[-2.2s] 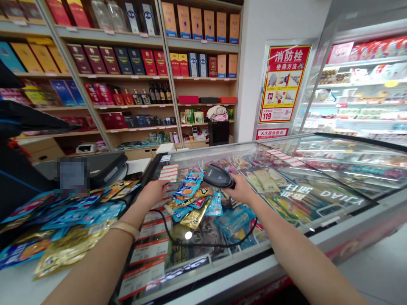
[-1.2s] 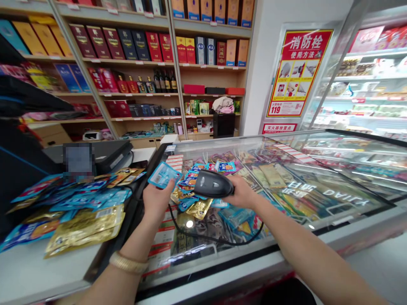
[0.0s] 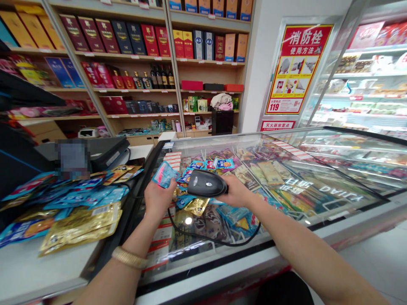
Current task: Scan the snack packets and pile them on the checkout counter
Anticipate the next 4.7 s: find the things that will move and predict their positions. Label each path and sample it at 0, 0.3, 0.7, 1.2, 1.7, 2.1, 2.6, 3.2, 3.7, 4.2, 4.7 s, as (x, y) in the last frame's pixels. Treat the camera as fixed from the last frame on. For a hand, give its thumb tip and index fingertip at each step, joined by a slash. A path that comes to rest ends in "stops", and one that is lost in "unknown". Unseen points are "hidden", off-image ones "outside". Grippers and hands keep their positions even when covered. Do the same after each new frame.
black barcode scanner: (206, 184) (207, 182) (223, 167) (222, 170) (225, 163) (226, 161) (221, 167) (210, 180) (210, 180) (211, 179) (219, 169)
blue snack packet: (165, 175) (164, 176) (120, 188) (73, 220) stops
blue snack packet: hidden hidden hidden hidden (188, 180) (194, 175) (170, 170) (175, 171) (175, 171) (176, 171) (162, 163)
left hand: (173, 179)/(170, 188) (173, 179)/(171, 186) (123, 193)/(125, 188) (75, 230)/(80, 210) (154, 183)/(154, 174) (199, 182)/(194, 180) (173, 176)/(172, 178) (182, 178)/(179, 176) (182, 178)/(180, 176) (183, 179)/(180, 177) (160, 173)/(163, 168)
right hand: (214, 197)/(209, 191) (215, 195)/(210, 189) (225, 179)/(223, 174) (224, 182)/(222, 177) (228, 176)/(227, 173) (230, 173)/(228, 168) (225, 179)/(222, 174) (217, 192)/(215, 187) (217, 191)/(214, 186) (217, 192)/(212, 185) (224, 182)/(221, 177)

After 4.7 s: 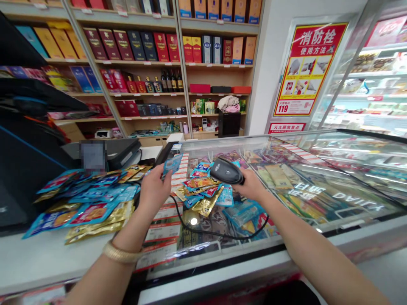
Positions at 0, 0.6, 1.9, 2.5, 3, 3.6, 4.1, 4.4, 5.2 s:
black barcode scanner: (226, 171) (227, 171) (228, 170) (221, 178) (220, 180) (221, 178) (224, 175) stops
blue snack packet: (172, 164) (96, 210) (96, 211) (96, 211) (96, 211) (96, 211) (96, 211) (96, 211) hidden
gold snack packet: (202, 183) (202, 183) (201, 177) (183, 168) (183, 167) (175, 166) (127, 187) (95, 202) (104, 203)
left hand: (170, 173)/(172, 169) (92, 222)/(105, 207) (191, 179)/(193, 184) (173, 172)/(171, 172) (172, 173)/(170, 172) (166, 171)/(161, 170) unknown
right hand: (231, 184)/(228, 179) (231, 183)/(229, 178) (230, 181)/(228, 175) (227, 190)/(223, 184) (227, 192)/(223, 186) (228, 190)/(223, 184) (228, 187)/(224, 181) stops

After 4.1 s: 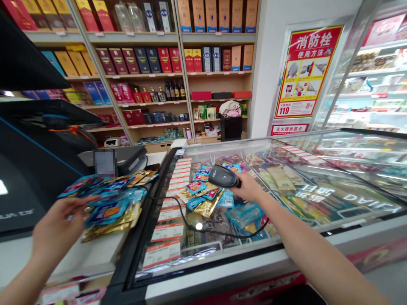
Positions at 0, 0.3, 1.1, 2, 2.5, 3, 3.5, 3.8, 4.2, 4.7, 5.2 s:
gold snack packet: (135, 189) (107, 203) (120, 203) stops
blue snack packet: (196, 187) (196, 187) (198, 186) (199, 186) (188, 175) (190, 176) (191, 177) (191, 177) (172, 170) (100, 204) (103, 204)

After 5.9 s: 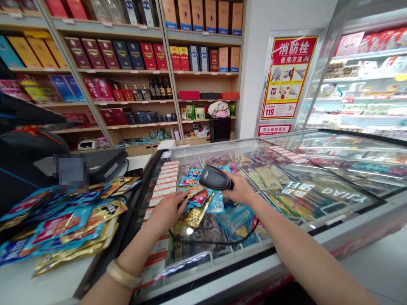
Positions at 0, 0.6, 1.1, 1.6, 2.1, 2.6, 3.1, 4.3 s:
gold snack packet: (191, 193) (172, 181) (174, 180) (176, 179) (176, 179) (128, 181) (75, 211) (71, 215)
left hand: (186, 201)/(190, 193) (164, 191)/(167, 185) (168, 192)/(170, 186) (169, 191)/(172, 185) (169, 192)/(172, 184) (111, 194)/(118, 182) (39, 241)/(63, 217) (202, 206)/(201, 193)
right hand: (222, 190)/(218, 184) (216, 195)/(212, 189) (215, 195)/(212, 189) (215, 195)/(212, 189) (215, 195)/(212, 189) (219, 191)/(216, 185) (219, 191)/(218, 186) (221, 187)/(219, 180)

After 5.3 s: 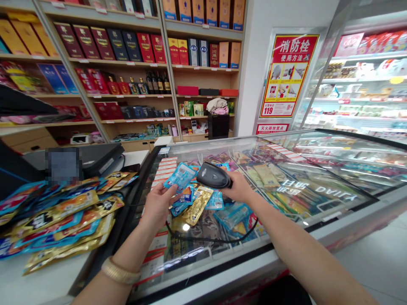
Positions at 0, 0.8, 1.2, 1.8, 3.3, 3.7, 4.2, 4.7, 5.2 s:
black barcode scanner: (213, 176) (203, 189) (202, 190) (203, 189) (216, 172) (214, 174) (213, 174) (215, 175) (212, 179)
blue snack packet: (180, 177) (165, 181) (165, 180) (165, 181) hidden (54, 208) stops
blue snack packet: (185, 197) (185, 197) (185, 197) (185, 197) (185, 197) (187, 194) (185, 195) (177, 194) (167, 177)
left hand: (180, 185)/(175, 182) (174, 186)/(169, 182) (174, 186)/(169, 183) (174, 186)/(169, 183) (94, 202)/(93, 189) (189, 196)/(182, 192) (184, 206)/(180, 192) (173, 193)/(175, 193) (174, 183)/(170, 178)
right hand: (218, 189)/(216, 183) (211, 202)/(206, 196) (210, 202)/(204, 196) (210, 202)/(205, 196) (219, 185)/(217, 179) (218, 186)/(216, 180) (220, 187)/(216, 182) (221, 187)/(218, 183) (217, 192)/(214, 186)

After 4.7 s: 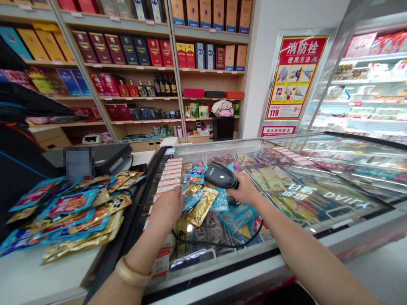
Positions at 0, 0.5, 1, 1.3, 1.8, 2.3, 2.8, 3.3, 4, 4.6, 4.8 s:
black barcode scanner: (221, 176) (218, 180) (211, 189) (211, 188) (213, 185) (220, 176) (220, 176) (221, 174) (221, 176) (217, 184) (213, 190)
blue snack packet: (182, 194) (174, 177) (174, 178) (173, 178) (173, 177) (76, 197) (77, 200) (73, 201) stops
gold snack packet: (191, 191) (191, 191) (191, 191) (191, 191) (191, 191) (191, 191) (191, 191) (191, 191) (186, 192) (173, 179) (175, 179)
left hand: (178, 193)/(181, 193) (180, 183)/(176, 178) (180, 185)/(176, 182) (180, 185)/(177, 182) (178, 184)/(174, 182) (87, 187)/(88, 191) (75, 205)/(79, 194) (179, 186)/(177, 176) (183, 200)/(181, 184) (176, 181)/(172, 180) (175, 182)/(171, 180)
right hand: (226, 189)/(223, 184) (222, 193)/(219, 188) (218, 201)/(214, 196) (218, 201)/(215, 196) (219, 198)/(216, 192) (224, 189)/(221, 183) (224, 188)/(223, 184) (223, 186)/(223, 181) (225, 188)/(223, 184) (222, 195)/(218, 190) (221, 200)/(216, 194)

